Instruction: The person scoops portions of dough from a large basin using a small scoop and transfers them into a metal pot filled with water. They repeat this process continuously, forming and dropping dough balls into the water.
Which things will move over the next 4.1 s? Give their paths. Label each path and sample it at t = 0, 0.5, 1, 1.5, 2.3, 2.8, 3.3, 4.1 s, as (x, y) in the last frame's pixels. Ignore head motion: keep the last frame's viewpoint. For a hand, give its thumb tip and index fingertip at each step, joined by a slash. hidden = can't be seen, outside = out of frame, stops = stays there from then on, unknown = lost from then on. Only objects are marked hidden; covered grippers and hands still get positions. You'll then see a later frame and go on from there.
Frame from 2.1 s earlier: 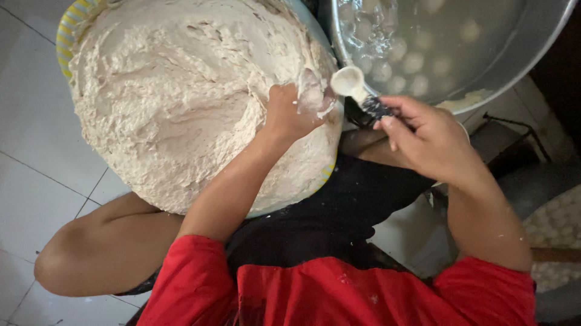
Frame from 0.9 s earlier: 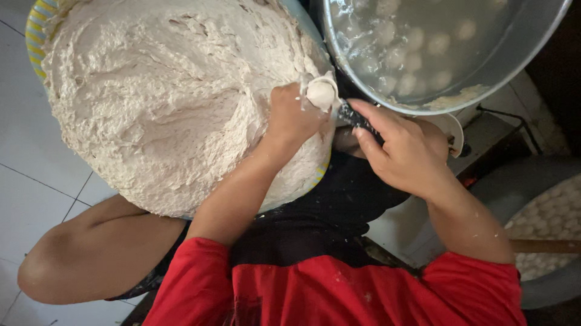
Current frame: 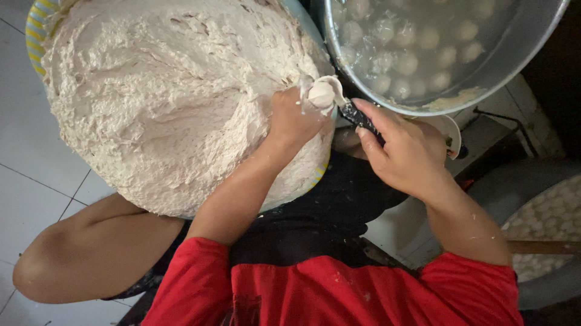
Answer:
small white scoop with black handle: (345, 108) (388, 69) (342, 116) (383, 47) (359, 96) (369, 69) (347, 96) (389, 62)
left hand: (331, 101)/(321, 95) (335, 104)/(309, 105) (331, 106)/(318, 99) (301, 134)/(276, 124) (330, 90)/(318, 82) (329, 87)/(299, 92) (331, 99)/(319, 88) (328, 96)/(321, 92)
right hand: (363, 132)/(360, 100) (395, 97)/(397, 63) (355, 139)/(351, 108) (390, 76)/(384, 49) (378, 120)/(372, 99) (386, 99)/(380, 69) (363, 119)/(361, 87) (393, 91)/(396, 62)

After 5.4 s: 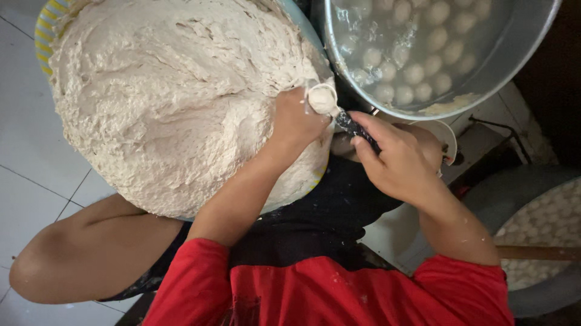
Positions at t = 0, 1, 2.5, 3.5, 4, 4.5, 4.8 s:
small white scoop with black handle: (341, 117) (342, 112) (406, 37) (388, 78) (345, 109) (391, 76) (358, 105)
left hand: (331, 106)/(322, 98) (328, 104)/(320, 95) (314, 95)/(297, 92) (331, 106)/(308, 102) (327, 110)/(321, 99) (332, 106)/(312, 106) (329, 101)/(315, 95)
right hand: (354, 137)/(350, 110) (359, 138)/(356, 112) (413, 70)/(420, 43) (398, 99)/(401, 67) (360, 134)/(356, 103) (399, 103)/(402, 72) (371, 131)/(370, 102)

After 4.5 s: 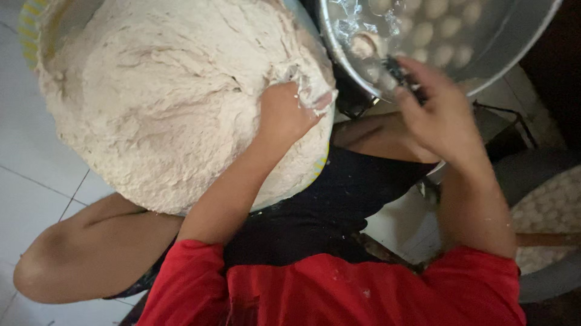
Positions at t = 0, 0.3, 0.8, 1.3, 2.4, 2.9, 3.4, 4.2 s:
small white scoop with black handle: (389, 62) (355, 94) (344, 101) (386, 27) (399, 54) (340, 107) (401, 54) (391, 57)
left hand: (329, 96)/(308, 96) (326, 91)/(311, 85) (320, 116)/(306, 101) (315, 102)/(301, 92) (329, 87)/(309, 89) (327, 95)/(318, 88) (328, 90)/(313, 92) (324, 98)/(311, 96)
right hand: (398, 91)/(400, 57) (369, 121)/(367, 91) (368, 123)/(354, 99) (396, 54)/(402, 25) (405, 78)/(408, 49) (358, 128)/(348, 104) (404, 83)/(406, 56) (400, 84)/(400, 56)

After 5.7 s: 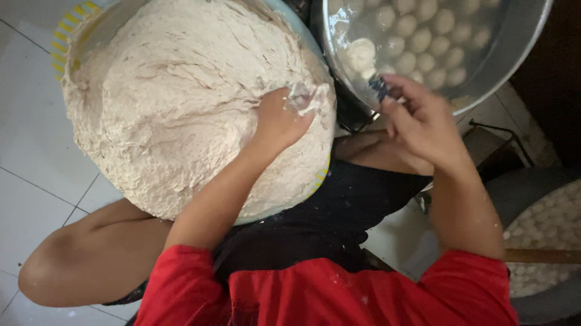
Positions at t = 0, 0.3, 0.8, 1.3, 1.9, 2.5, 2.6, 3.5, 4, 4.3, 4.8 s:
small white scoop with black handle: (375, 81) (388, 79) (355, 107) (357, 107) (380, 82) (340, 126) (344, 124) (341, 127) (390, 42) (412, 27) (415, 50)
left hand: (319, 102)/(307, 101) (324, 100)/(313, 97) (329, 109)/(312, 104) (332, 106)/(320, 104) (338, 114)/(314, 116) (332, 117)/(319, 111) (334, 118)/(316, 113) (327, 117)/(318, 110) (313, 95)/(309, 91) (279, 63)/(250, 68) (322, 115)/(311, 106)
right hand: (388, 103)/(381, 80) (395, 101)/(395, 78) (373, 132)/(366, 105) (372, 130)/(370, 103) (393, 101)/(393, 74) (360, 145)/(351, 124) (364, 143)/(354, 123) (354, 148)/(346, 129) (401, 63)/(403, 36) (416, 57)/(426, 26) (421, 73)/(424, 55)

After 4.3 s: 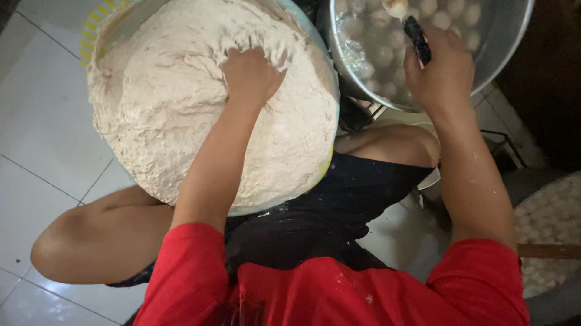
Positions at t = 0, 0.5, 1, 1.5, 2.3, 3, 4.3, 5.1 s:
small white scoop with black handle: (409, 24) (412, 45) (345, 110) (397, 67) (375, 87) (347, 114) (385, 80) (343, 118)
left hand: (287, 61)/(259, 67) (326, 109)/(315, 100) (337, 104)/(326, 102) (333, 101)/(314, 104) (337, 102)/(312, 106) (336, 107)/(324, 103) (344, 112)/(319, 115) (326, 110)/(311, 105)
right hand: (413, 52)/(422, 23) (419, 66)/(420, 50) (359, 131)/(356, 105) (406, 85)/(408, 60) (386, 108)/(383, 80) (361, 133)/(352, 116) (390, 102)/(391, 73) (359, 134)/(346, 117)

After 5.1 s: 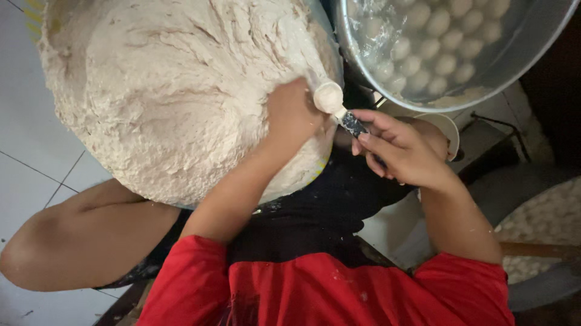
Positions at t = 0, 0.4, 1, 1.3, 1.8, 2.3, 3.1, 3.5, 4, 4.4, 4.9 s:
small white scoop with black handle: (345, 117) (410, 28) (368, 94) (347, 107) (412, 56) (352, 104) (351, 105) (384, 66) (407, 41) (352, 99) (392, 65)
left hand: (326, 103)/(309, 96) (316, 31)/(282, 22) (339, 93)/(326, 84) (332, 103)/(321, 94) (336, 80)/(321, 87) (332, 94)/(316, 89) (336, 101)/(331, 93) (322, 100)/(295, 102) (329, 81)/(320, 84) (333, 99)/(327, 87) (339, 96)/(311, 100)
right hand: (363, 137)/(348, 115) (413, 55)/(425, 18) (388, 116)/(378, 99) (366, 128)/(356, 101) (419, 81)/(418, 53) (372, 125)/(360, 104) (367, 124)/(359, 98) (400, 90)/(391, 71) (416, 69)/(416, 52) (373, 123)/(369, 100) (404, 91)/(400, 64)

